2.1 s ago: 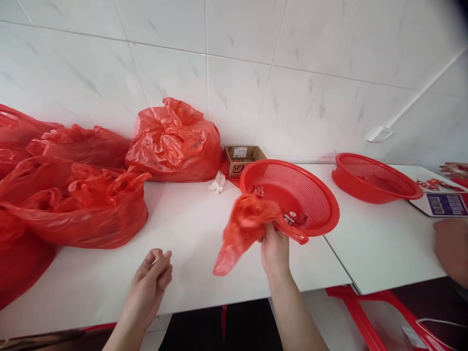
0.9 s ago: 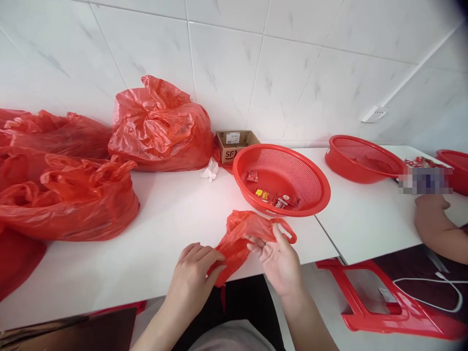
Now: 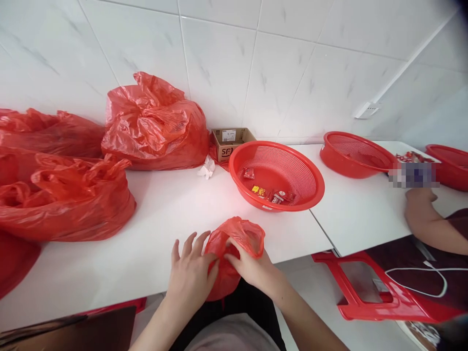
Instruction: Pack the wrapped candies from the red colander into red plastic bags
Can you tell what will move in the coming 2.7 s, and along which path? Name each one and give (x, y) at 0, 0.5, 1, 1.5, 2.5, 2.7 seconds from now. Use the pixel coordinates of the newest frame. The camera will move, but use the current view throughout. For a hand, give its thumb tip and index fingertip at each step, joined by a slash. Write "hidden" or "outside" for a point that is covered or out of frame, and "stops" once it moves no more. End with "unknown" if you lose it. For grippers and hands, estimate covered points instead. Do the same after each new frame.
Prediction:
red plastic bag: (230, 252) (213, 241) (236, 248) (237, 234) (221, 257) (214, 251)
handful of wrapped candies: (268, 193) (268, 193) (268, 193) (268, 193) (252, 176) (247, 170)
left hand: (213, 259)/(217, 262) (178, 216)/(171, 213) (191, 225)/(199, 212) (210, 242)/(207, 243) (161, 236)/(169, 224) (159, 230)/(164, 219)
right hand: (230, 253)/(222, 238) (240, 264)/(230, 239) (232, 244)/(216, 235) (218, 248)/(223, 211) unknown

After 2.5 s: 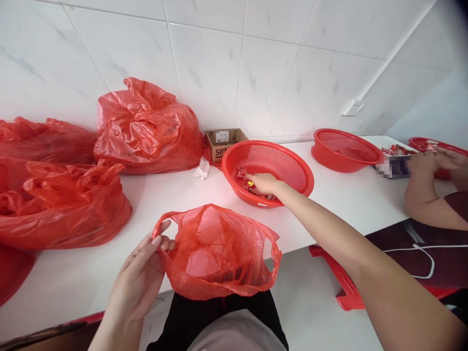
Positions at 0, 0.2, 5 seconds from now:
red plastic bag: (218, 253) (211, 249) (204, 230)
handful of wrapped candies: (245, 175) (240, 169) (207, 234)
left hand: (158, 236)/(165, 224) (156, 230)/(160, 219) (137, 238)/(142, 204)

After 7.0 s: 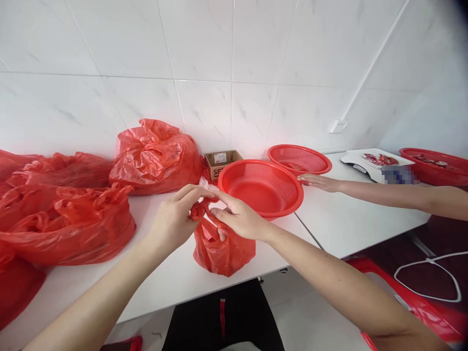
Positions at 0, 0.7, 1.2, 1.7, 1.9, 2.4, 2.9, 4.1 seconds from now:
red plastic bag: (222, 244) (231, 229) (226, 247) (224, 243) (218, 238) (229, 243) (223, 241) hidden
left hand: (195, 207)/(210, 200) (194, 196)/(216, 206) (219, 210)/(224, 220) (218, 225)/(212, 226) (214, 215)/(202, 218) (223, 220)/(211, 219) (210, 223)/(220, 218) unknown
right hand: (212, 210)/(202, 205) (245, 178)/(250, 189) (227, 202)/(229, 202) (226, 228)/(229, 214) (226, 234)/(229, 204) (226, 223)/(223, 210) (226, 215)/(224, 208) (230, 242)/(230, 249)

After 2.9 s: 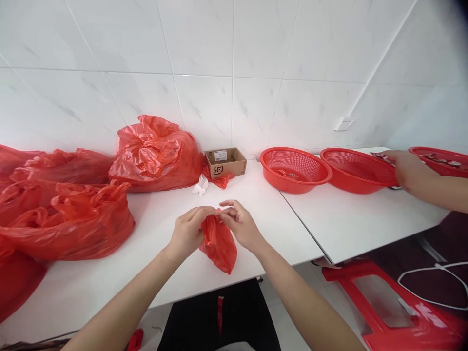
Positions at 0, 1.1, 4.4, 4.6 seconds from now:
large red sack of plastic bags: (71, 220) (71, 220) (105, 233) (93, 229)
right hand: (222, 215)/(221, 207) (227, 242)/(227, 249) (176, 184)/(175, 177) unknown

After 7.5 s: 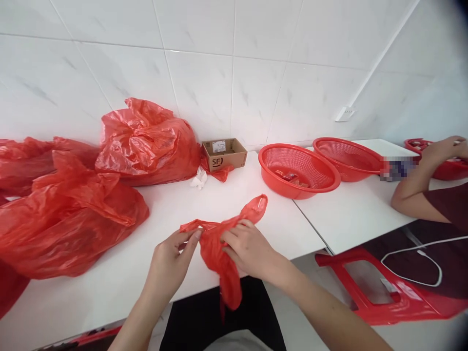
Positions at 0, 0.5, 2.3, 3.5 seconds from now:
red plastic bag: (221, 249) (198, 269) (231, 248) (234, 286)
handful of wrapped candies: (291, 178) (291, 178) (291, 178) (285, 203)
left hand: (200, 234)/(202, 236) (174, 232)/(175, 235) (201, 264)/(197, 274) (185, 283)/(186, 257)

